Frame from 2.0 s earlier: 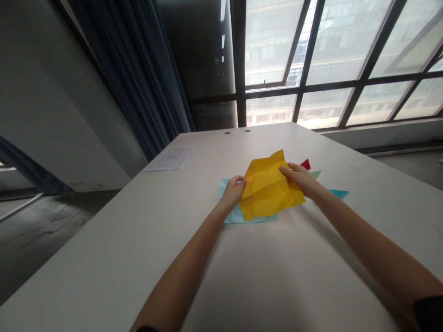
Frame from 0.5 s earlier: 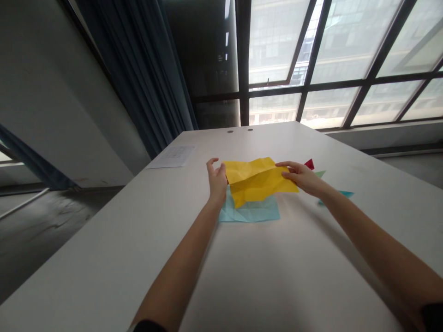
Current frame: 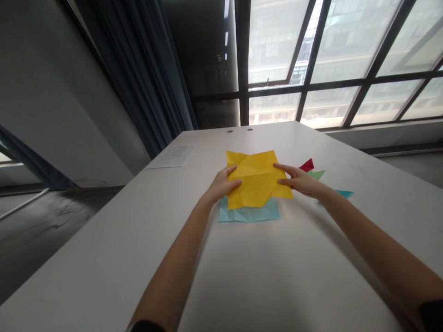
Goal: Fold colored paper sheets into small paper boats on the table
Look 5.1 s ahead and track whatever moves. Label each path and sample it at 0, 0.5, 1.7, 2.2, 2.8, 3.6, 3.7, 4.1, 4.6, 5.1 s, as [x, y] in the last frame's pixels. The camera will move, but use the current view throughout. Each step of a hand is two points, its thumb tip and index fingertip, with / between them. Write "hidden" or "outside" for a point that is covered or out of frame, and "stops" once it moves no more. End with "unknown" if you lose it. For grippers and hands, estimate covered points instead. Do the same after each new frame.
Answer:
yellow paper sheet: [255, 179] [248, 195] [255, 202] stops
green origami paper: [316, 175] [316, 175] [313, 173] [267, 181] [269, 188] [270, 190] [271, 191] [270, 189] [265, 187] [258, 182]
left hand: [243, 181]/[240, 167] [222, 202]/[233, 183] [264, 210]/[256, 190] [255, 176]/[252, 173] [258, 178]/[256, 181] [262, 189]/[258, 176] [263, 194]/[262, 183] [257, 182]/[253, 186] [255, 181]/[252, 184] [242, 179]/[242, 181]
right hand: [277, 181]/[272, 165] [271, 210]/[264, 185] [293, 181]/[296, 185] [267, 182]/[270, 191] [267, 188]/[267, 189] [275, 175]/[276, 176] [275, 175]/[276, 175] [267, 184]/[271, 176] [266, 194]/[266, 195] [265, 185]/[260, 184]

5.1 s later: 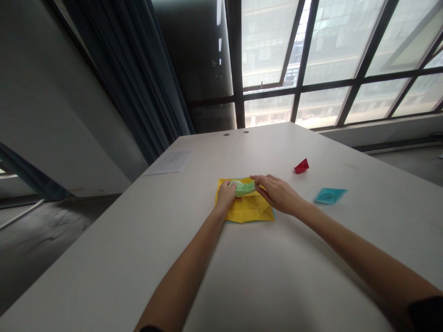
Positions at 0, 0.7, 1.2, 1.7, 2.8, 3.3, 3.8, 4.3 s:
green origami paper: [244, 188] [250, 188] [255, 196] [256, 182] [251, 180] [246, 178] [258, 191] [260, 185]
left hand: [237, 183]/[237, 185] [238, 175]/[238, 179] [249, 178]/[247, 182] [249, 179]/[244, 176] [239, 177]/[234, 177] [230, 177]/[226, 178] [240, 178]/[236, 177] [246, 183]/[241, 187]
right hand: [258, 189]/[254, 187] [260, 184]/[259, 183] [257, 195]/[254, 190] [261, 180]/[261, 184] [264, 174]/[263, 173] [268, 177]/[267, 165] [264, 187]/[264, 178] [266, 176]/[267, 177]

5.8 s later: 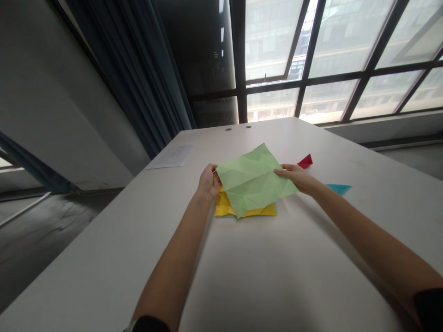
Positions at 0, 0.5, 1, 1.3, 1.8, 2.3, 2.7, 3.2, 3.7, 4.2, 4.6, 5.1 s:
green origami paper: [254, 181] [248, 188] [250, 192] [249, 191] [243, 189] stops
blue origami paper: [338, 189] [338, 189] [338, 189] [338, 189] [338, 189] [324, 193] [283, 184] [268, 182] [266, 181] [261, 185] [249, 178] [249, 176]
left hand: [219, 166]/[222, 165] [226, 180]/[229, 171] [232, 187]/[234, 188] [257, 200]/[249, 185] [255, 201]/[242, 183] [255, 199]/[241, 181] [274, 193]/[260, 173] [271, 194]/[266, 182] [272, 193]/[265, 182] [253, 180]/[250, 180] [238, 174]/[236, 175] [232, 170]/[230, 171]
right hand: [274, 172]/[274, 171] [266, 186]/[267, 170] [265, 195]/[261, 189] [266, 194]/[262, 188] [330, 189]/[316, 184] [314, 187]/[313, 188] [275, 178]/[280, 181] [268, 178]/[269, 177] [265, 187]/[267, 186] [268, 184]/[261, 181] [264, 190]/[254, 185] [264, 196]/[256, 190]

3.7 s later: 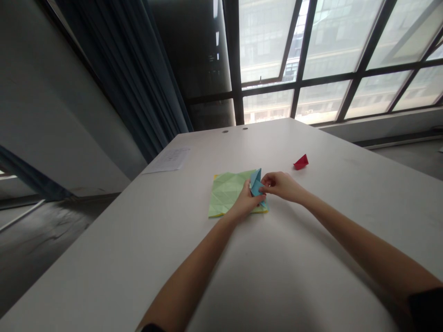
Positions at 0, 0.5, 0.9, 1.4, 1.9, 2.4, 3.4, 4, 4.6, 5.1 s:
blue origami paper: [257, 186] [253, 189] [242, 183] [242, 180] [251, 188] [261, 193] [260, 196] [251, 185] [254, 195] [250, 188]
left hand: [268, 195]/[260, 184] [249, 182]/[247, 183] [234, 177]/[232, 178] [228, 173]/[226, 174] [244, 174]/[244, 175] [254, 186]/[256, 183] [251, 187]/[254, 187] [240, 172]/[240, 172] [241, 176]/[242, 177] [230, 176]/[230, 176]
right hand: [261, 189]/[263, 188] [264, 187]/[257, 184] [259, 192]/[249, 188] [260, 199]/[252, 193] [261, 184]/[255, 183] [270, 185]/[259, 185] [272, 189]/[260, 189] [262, 186]/[256, 173] [266, 197]/[262, 197] [264, 189]/[258, 185]

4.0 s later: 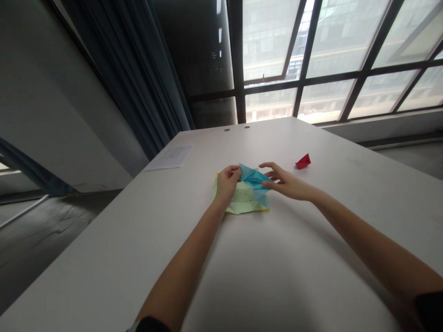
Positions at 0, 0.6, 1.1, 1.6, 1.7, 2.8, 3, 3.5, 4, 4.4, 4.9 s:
blue origami paper: [255, 182] [258, 192] [254, 185] [256, 181] [257, 183] [257, 173] [256, 174] [249, 174] [253, 186] [267, 185] [268, 179]
left hand: [242, 170]/[243, 170] [244, 173]/[245, 174] [232, 174]/[232, 174] [252, 176]/[248, 177] [252, 177]/[248, 178] [248, 179]/[245, 175] [243, 177]/[240, 172] [235, 173]/[232, 172] [239, 175]/[238, 175] [255, 180]/[251, 179] [254, 185]/[253, 182]
right hand: [265, 184]/[259, 171] [268, 195]/[264, 195] [266, 187]/[261, 183] [263, 185]/[261, 185] [262, 184]/[261, 188] [272, 168]/[271, 164] [273, 169]/[270, 169] [269, 172]/[268, 176] [271, 174]/[269, 179] [271, 167]/[270, 169] [274, 165]/[272, 165]

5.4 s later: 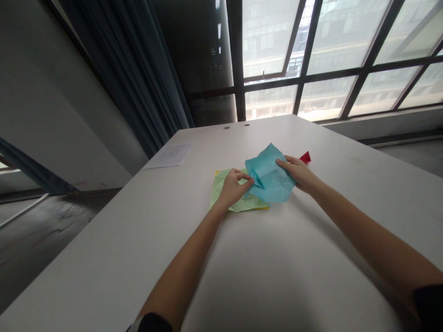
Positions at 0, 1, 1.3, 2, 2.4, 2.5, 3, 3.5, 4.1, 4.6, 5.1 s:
blue origami paper: [270, 175] [257, 173] [246, 180] [244, 188] [247, 186] [243, 188] stops
red paper boat: [305, 158] [305, 158] [305, 158] [305, 158] [305, 158] [305, 158] [305, 158] [314, 164] [280, 164] [248, 179] [248, 179]
left hand: [254, 180]/[253, 179] [242, 172]/[227, 159] [227, 169]/[218, 154] [226, 181]/[229, 179] [249, 197]/[244, 183] [250, 198]/[242, 182] [250, 199]/[239, 181] [250, 199]/[238, 181] [248, 195]/[237, 182] [251, 178]/[249, 170] [247, 182]/[248, 171]
right hand: [275, 161]/[274, 162] [275, 165]/[274, 167] [267, 173]/[269, 164] [260, 190]/[254, 188] [255, 195]/[255, 183] [255, 196]/[257, 182] [282, 171]/[285, 167] [295, 170]/[296, 170] [283, 167]/[281, 171] [257, 183]/[261, 186] [258, 180]/[256, 182]

